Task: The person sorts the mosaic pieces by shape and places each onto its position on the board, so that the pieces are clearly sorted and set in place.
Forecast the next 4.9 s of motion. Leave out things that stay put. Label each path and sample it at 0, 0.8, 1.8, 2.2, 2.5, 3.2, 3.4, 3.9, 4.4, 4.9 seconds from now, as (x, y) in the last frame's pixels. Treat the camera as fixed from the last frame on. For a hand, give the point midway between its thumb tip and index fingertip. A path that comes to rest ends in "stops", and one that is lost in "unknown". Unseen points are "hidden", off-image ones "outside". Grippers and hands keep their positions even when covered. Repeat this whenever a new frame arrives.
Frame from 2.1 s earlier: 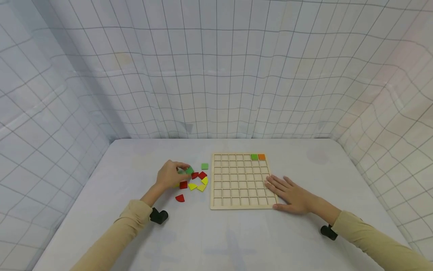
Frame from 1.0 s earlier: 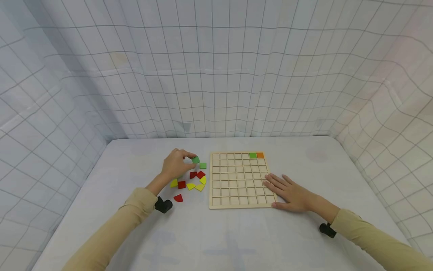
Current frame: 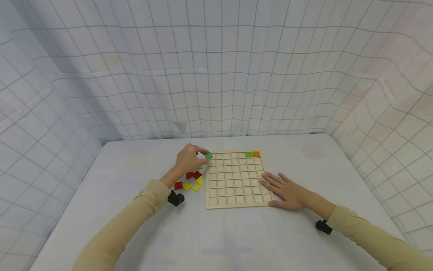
green square tile: (209, 156) (222, 152) (231, 152) (235, 153) (238, 154) (241, 154) stops
left hand: (202, 156) (215, 153) (225, 152) (229, 152) (231, 154) (235, 154) (235, 154) (236, 154) (236, 155) (230, 152)

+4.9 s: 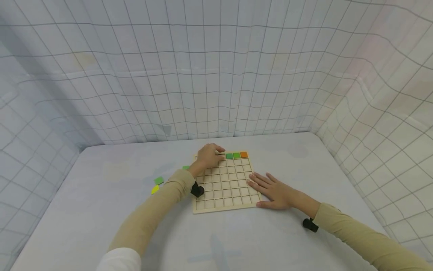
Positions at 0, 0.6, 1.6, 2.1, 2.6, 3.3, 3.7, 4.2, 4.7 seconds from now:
left hand: (218, 154) (202, 152) (182, 161) (179, 167) stops

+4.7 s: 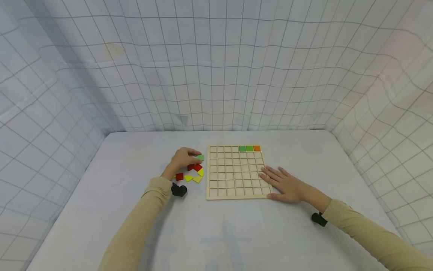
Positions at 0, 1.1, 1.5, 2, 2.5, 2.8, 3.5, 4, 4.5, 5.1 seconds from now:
light green square tile: (200, 157) (200, 158) (199, 154) (204, 148) (214, 147) (219, 149) (228, 146) (233, 146) stops
left hand: (194, 158) (194, 158) (193, 155) (199, 149) (208, 148) (213, 148) (223, 147) (228, 146) stops

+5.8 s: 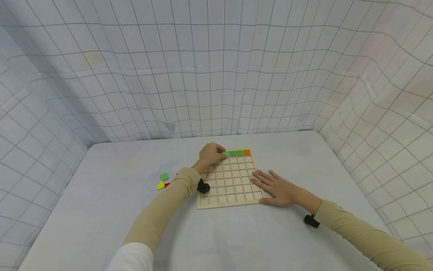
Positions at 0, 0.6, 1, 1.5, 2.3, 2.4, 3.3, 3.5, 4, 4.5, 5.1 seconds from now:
left hand: (220, 153) (217, 153) (214, 153) (206, 151) (193, 155) (190, 156) (167, 163) (164, 166) (159, 176) (160, 183) (162, 184)

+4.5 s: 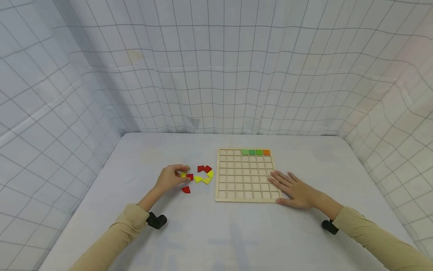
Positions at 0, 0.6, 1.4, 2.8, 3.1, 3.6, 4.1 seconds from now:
red square tile: (190, 177) (190, 177) (189, 176) (189, 177) (189, 176) (193, 172) (200, 170)
left hand: (183, 174) (184, 175) (184, 177) (183, 177) (183, 176) (188, 172) (197, 170)

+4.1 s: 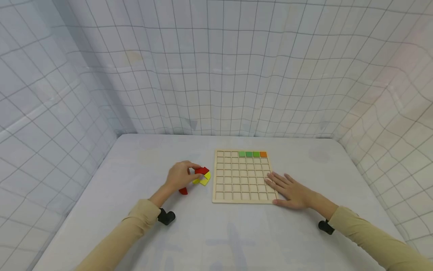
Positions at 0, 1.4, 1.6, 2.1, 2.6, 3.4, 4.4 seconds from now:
red square tile: (198, 171) (223, 161) (226, 160) (230, 156) (231, 154) stops
left hand: (195, 171) (218, 162) (221, 160) (225, 156) (226, 153) stops

